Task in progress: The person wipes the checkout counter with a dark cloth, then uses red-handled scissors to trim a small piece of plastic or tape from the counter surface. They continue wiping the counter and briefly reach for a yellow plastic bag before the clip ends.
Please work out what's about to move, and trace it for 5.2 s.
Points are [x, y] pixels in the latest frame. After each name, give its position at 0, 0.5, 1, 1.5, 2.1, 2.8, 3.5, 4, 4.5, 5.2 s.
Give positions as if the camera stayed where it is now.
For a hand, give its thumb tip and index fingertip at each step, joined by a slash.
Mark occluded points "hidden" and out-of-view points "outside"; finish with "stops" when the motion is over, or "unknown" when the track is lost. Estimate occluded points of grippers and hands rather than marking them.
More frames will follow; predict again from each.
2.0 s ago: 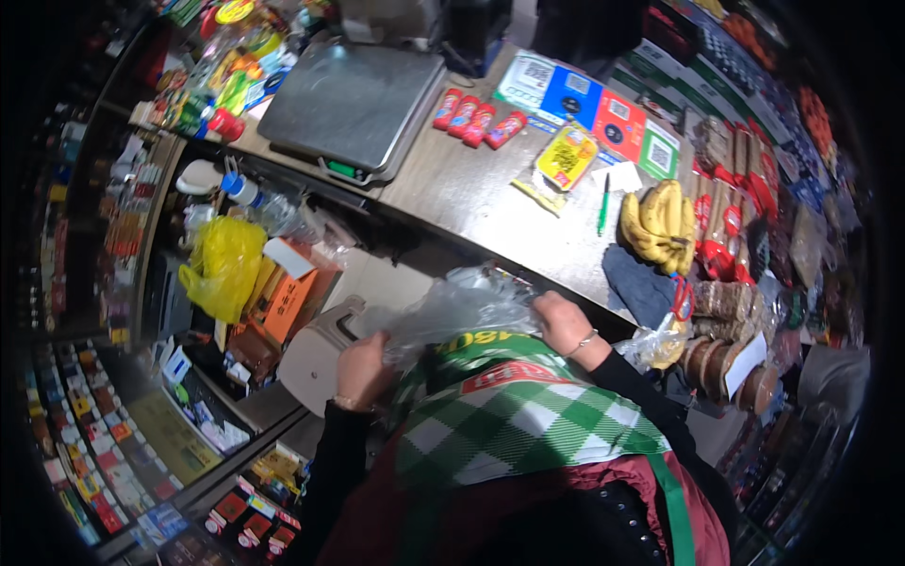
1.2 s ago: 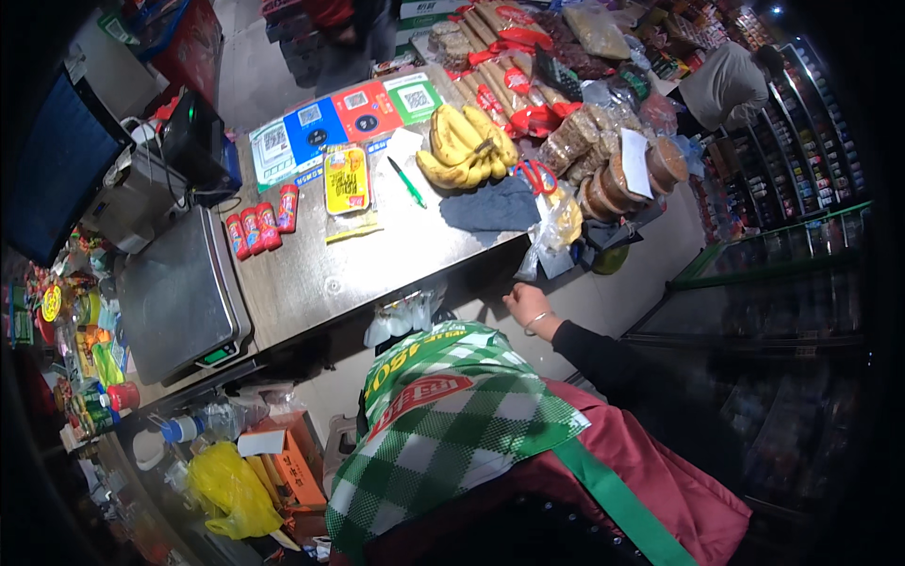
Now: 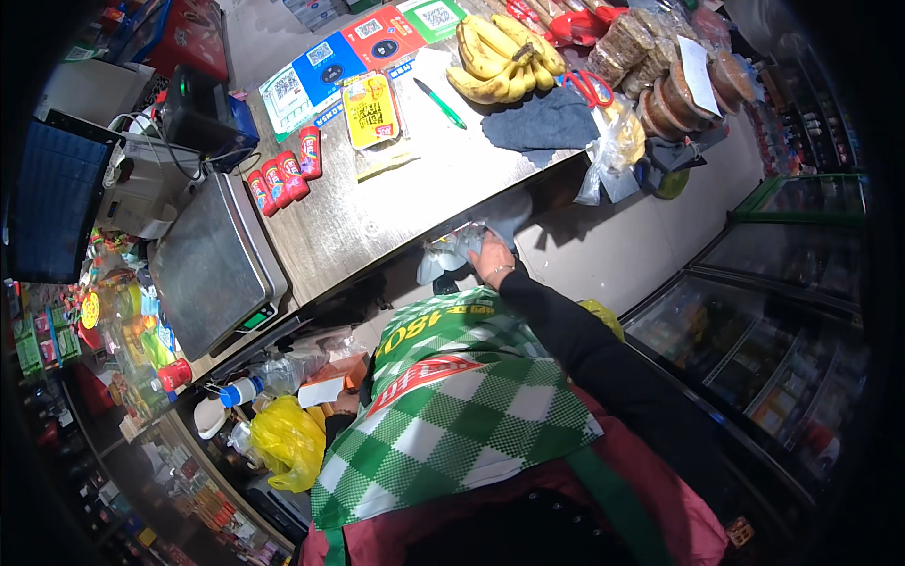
clear plastic carrier bag: hidden hidden hidden [497, 248] [539, 288] [541, 274] [486, 248] [468, 205] [436, 269] [429, 253]
left hand: [360, 385]/[356, 390] [353, 400]/[350, 405] [349, 386]/[346, 390] [354, 387]/[352, 391] [383, 326]/[380, 327] [517, 275]/[512, 271] [475, 242]/[480, 237] [468, 239]/[476, 240] [417, 257]/[407, 260] [407, 237]/[420, 237]
right hand: [470, 254]/[486, 242] [510, 214]/[526, 206] [447, 257]/[452, 251] [505, 261]/[510, 259] [544, 299]/[552, 298] [550, 258]/[560, 247] [548, 133]/[558, 122] [493, 193]/[478, 152] [461, 244]/[447, 234] [454, 259]/[476, 255]

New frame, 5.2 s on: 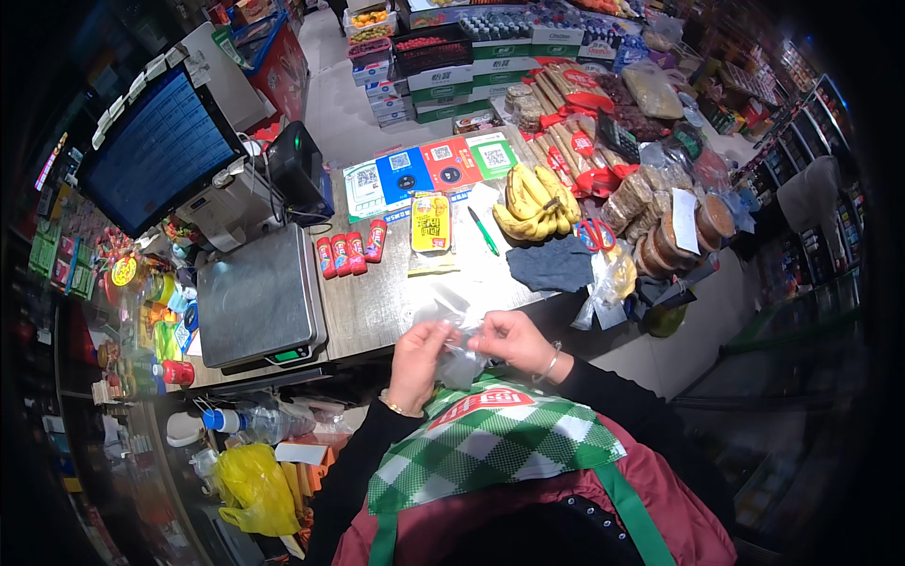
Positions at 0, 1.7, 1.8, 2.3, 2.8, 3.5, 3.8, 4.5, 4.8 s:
clear plastic carrier bag: [455, 340] [404, 305] [404, 306] [429, 287] [429, 273] [446, 253] [446, 252] [433, 261] [419, 264]
yellow snack packet: [430, 222] [437, 229] [430, 243] [423, 277] [426, 262] stops
thin yellow stick packet: [433, 270] [411, 305] [408, 316] [396, 327] hidden hidden hidden hidden hidden
left hand: [443, 323]/[451, 326] [381, 313]/[380, 302] [383, 312]/[381, 301] [393, 307]/[392, 296] [425, 283]/[424, 272] [459, 265]/[460, 256] [456, 264]/[456, 255] [391, 295]/[401, 291] [354, 304]/[377, 310]
right hand: [473, 348]/[490, 348] [430, 257]/[444, 238] [422, 272]/[425, 257] [402, 288]/[428, 287] [474, 284]/[488, 264] [774, 342]/[786, 343] [781, 330]/[786, 336] [699, 327]/[695, 333] [482, 293]/[489, 260]

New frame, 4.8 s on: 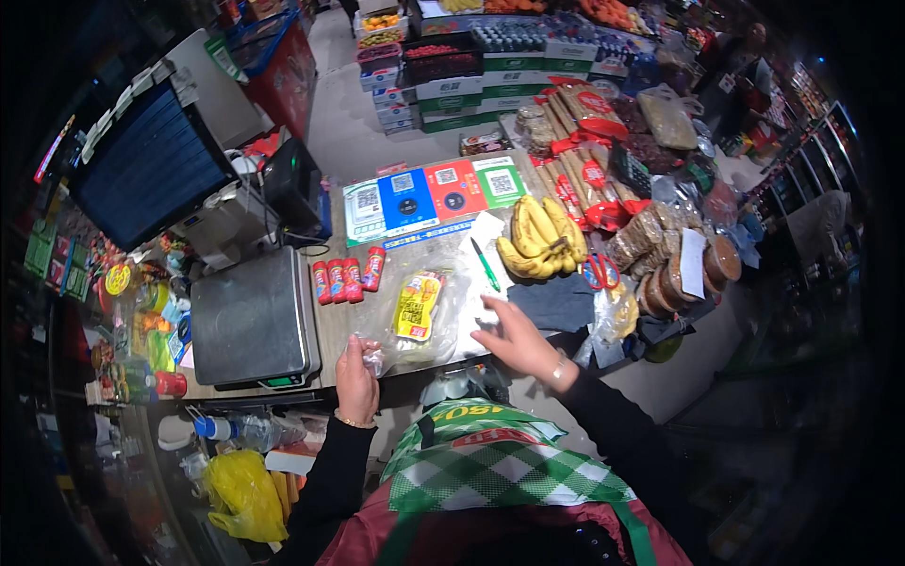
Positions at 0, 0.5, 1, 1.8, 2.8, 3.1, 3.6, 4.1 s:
clear plastic carrier bag: [417, 304] [402, 323] [428, 275] [417, 272] stops
yellow snack packet: [416, 306] [414, 316] [431, 278] [431, 268] stops
dark blue-grey cloth: [554, 303] [554, 303] [554, 303] [554, 303] [513, 326] [506, 336] [540, 302] [546, 314]
left hand: [348, 338]/[372, 345] [345, 349]/[367, 356] [370, 305]/[398, 308] [435, 328]/[404, 298] [497, 309]/[509, 324] [489, 309]/[515, 324] [482, 346]/[504, 358] [447, 362]/[465, 367]
right hand: [480, 333]/[490, 298] [454, 244]/[460, 241] [446, 171]/[446, 176] [529, 340]/[538, 342] [501, 354]/[498, 329] [500, 360]/[505, 326] [535, 332]/[543, 302] [518, 320]/[527, 301]

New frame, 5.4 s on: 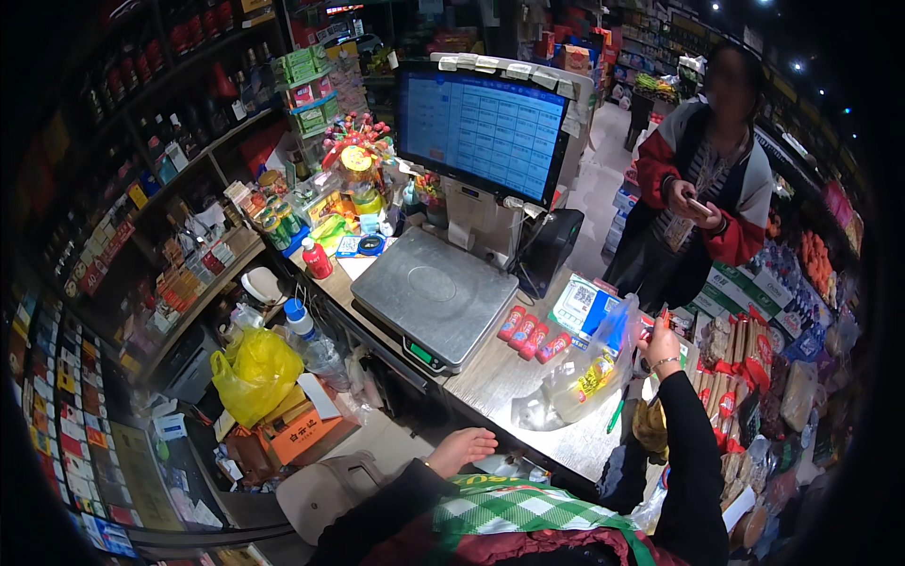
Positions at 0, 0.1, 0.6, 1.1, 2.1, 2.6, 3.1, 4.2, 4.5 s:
orange and silver snack pouch: [660, 325] [660, 324] [653, 297] [644, 290] [610, 301] [601, 364] [585, 369] [577, 353] [571, 356]
red-capped drink bottle: hidden hidden hidden hidden [700, 329] [700, 329] [700, 329] [700, 329] [696, 357]
left hand: [481, 429]/[493, 437] [473, 423]/[485, 429] [436, 371]/[448, 380] [457, 394]/[470, 394] [543, 398]/[548, 386] [554, 411]/[559, 404] [553, 402]/[554, 393] [563, 391]/[564, 350] [527, 405]/[522, 368]
right hand: [642, 341]/[656, 326] [651, 337]/[664, 326] [674, 319]/[681, 308] [669, 313]/[677, 301] [633, 295]/[639, 287] [580, 385]/[588, 381] [623, 362]/[639, 344] [656, 367]/[669, 367] [698, 347]/[727, 359]

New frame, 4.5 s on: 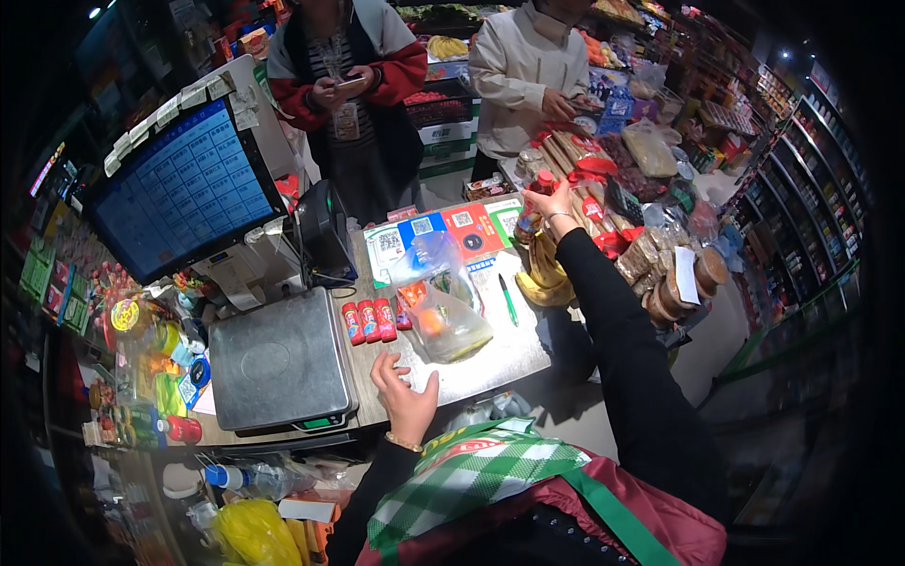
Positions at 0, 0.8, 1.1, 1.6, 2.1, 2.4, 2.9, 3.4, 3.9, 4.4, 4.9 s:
red-capped drink bottle: [534, 207] [531, 210] [512, 222] [517, 236] stops
white paper slip: [508, 263] [508, 263] hidden hidden hidden hidden hidden [478, 269] [535, 304] [227, 423] [222, 424]
green pen: [508, 301] [508, 301] [508, 301] [508, 301] [505, 291] [518, 304] [521, 315] stops
left hand: [434, 375]/[398, 355] [421, 415]/[395, 399] [421, 414]/[399, 398] [422, 412]/[402, 397] [459, 409]/[452, 396] [517, 353]/[518, 340] [494, 287]/[487, 284] [492, 286]/[481, 285] [527, 330]/[519, 334] [246, 442]/[253, 440] [231, 438]/[236, 437]
right hand: [526, 191]/[560, 178] [521, 209]/[535, 190] [506, 223]/[516, 200] [511, 245]/[528, 211] [505, 317]/[507, 309] [513, 333]/[514, 327] [507, 236]/[526, 208] [512, 235]/[534, 214] [516, 232]/[527, 214] [549, 237]/[569, 213] [510, 330]/[526, 307]

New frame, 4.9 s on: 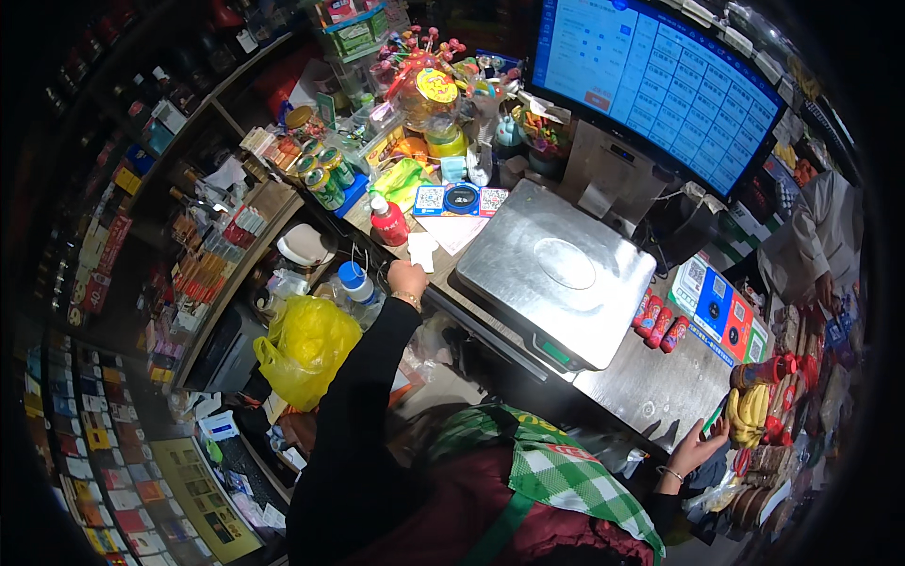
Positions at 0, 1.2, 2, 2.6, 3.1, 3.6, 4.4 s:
dark blue-grey cloth: [721, 462] [721, 462] [712, 453] [706, 451] [670, 479] [655, 460] [695, 452]
left hand: [414, 267]/[420, 271] [491, 300]/[487, 318] [610, 424]/[609, 420] [649, 461]/[653, 455] [693, 454]/[682, 464] [689, 442]/[686, 458] [577, 391]/[575, 405]
right hand: [705, 422]/[726, 418] [628, 423]/[624, 431] [690, 462]/[706, 457] [704, 471]/[715, 465] [665, 482]/[674, 465] [666, 481]/[685, 468] [601, 464]/[604, 463]

